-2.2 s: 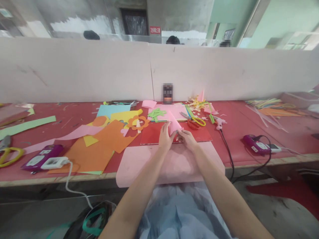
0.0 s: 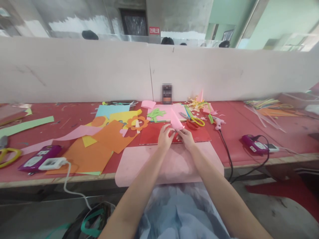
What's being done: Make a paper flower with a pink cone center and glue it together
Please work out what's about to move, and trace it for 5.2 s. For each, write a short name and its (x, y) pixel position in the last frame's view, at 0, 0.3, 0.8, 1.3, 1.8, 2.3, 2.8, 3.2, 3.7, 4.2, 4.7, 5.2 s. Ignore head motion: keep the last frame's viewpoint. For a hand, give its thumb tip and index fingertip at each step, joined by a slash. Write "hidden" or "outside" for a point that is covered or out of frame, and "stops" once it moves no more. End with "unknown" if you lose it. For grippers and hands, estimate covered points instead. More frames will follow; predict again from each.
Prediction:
left hand: (174, 132)/(174, 132) (173, 132)/(174, 132) (173, 132)/(174, 132) (171, 132)/(172, 132) (172, 131)/(170, 128) (174, 131)/(171, 123) (175, 130)/(172, 123) (172, 126)/(170, 123) (171, 127)/(169, 123) (176, 132)/(172, 126) (175, 133)/(175, 131) (175, 132)/(174, 131)

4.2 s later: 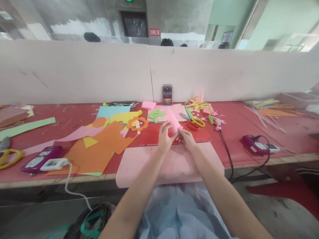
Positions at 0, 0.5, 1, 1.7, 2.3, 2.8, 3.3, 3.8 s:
left hand: (176, 133)/(173, 126) (175, 133)/(175, 131) (175, 132)/(175, 132) (173, 132)/(173, 132) (172, 132)/(172, 132) (173, 132)/(173, 131) (173, 131)/(172, 126) (174, 131)/(165, 121)

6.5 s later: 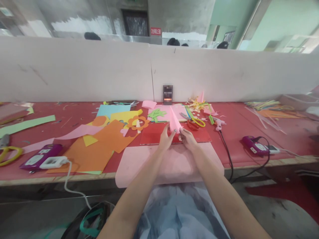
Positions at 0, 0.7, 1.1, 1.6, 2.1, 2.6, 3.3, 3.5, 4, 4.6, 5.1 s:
left hand: (175, 130)/(170, 123) (176, 132)/(171, 122) (177, 134)/(177, 131) (175, 133)/(177, 130) (174, 132)/(175, 131) (175, 132)/(176, 131) (177, 133)/(177, 132) (177, 133)/(177, 132) (177, 134)/(179, 131) (177, 133)/(177, 132) (174, 132)/(173, 127)

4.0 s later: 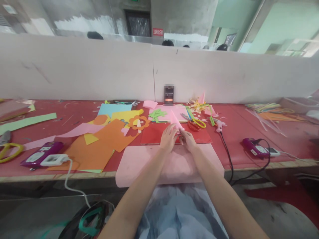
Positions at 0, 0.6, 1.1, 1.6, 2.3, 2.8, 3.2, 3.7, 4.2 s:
left hand: (177, 134)/(179, 132) (177, 134)/(178, 133) (175, 132)/(174, 127) (176, 132)/(175, 131) stops

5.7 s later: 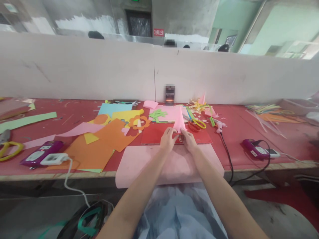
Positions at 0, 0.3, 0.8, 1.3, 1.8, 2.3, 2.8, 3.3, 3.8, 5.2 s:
left hand: (177, 135)/(177, 134) (177, 135)/(177, 133) (178, 135)/(179, 134) (178, 134)/(178, 134) (177, 133)/(177, 133) (176, 133)/(176, 133) (175, 133)/(174, 133) (175, 133)/(174, 134) (176, 133)/(175, 132) (174, 129)/(173, 125)

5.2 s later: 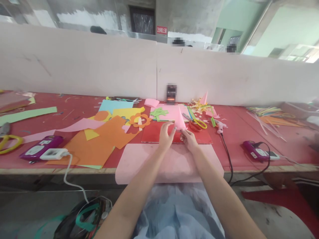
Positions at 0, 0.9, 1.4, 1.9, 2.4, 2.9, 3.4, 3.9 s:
pink paper cone: (180, 121) (171, 124) stops
right hand: (182, 129)/(180, 132) (176, 134)/(175, 138) (176, 134)/(176, 139) stops

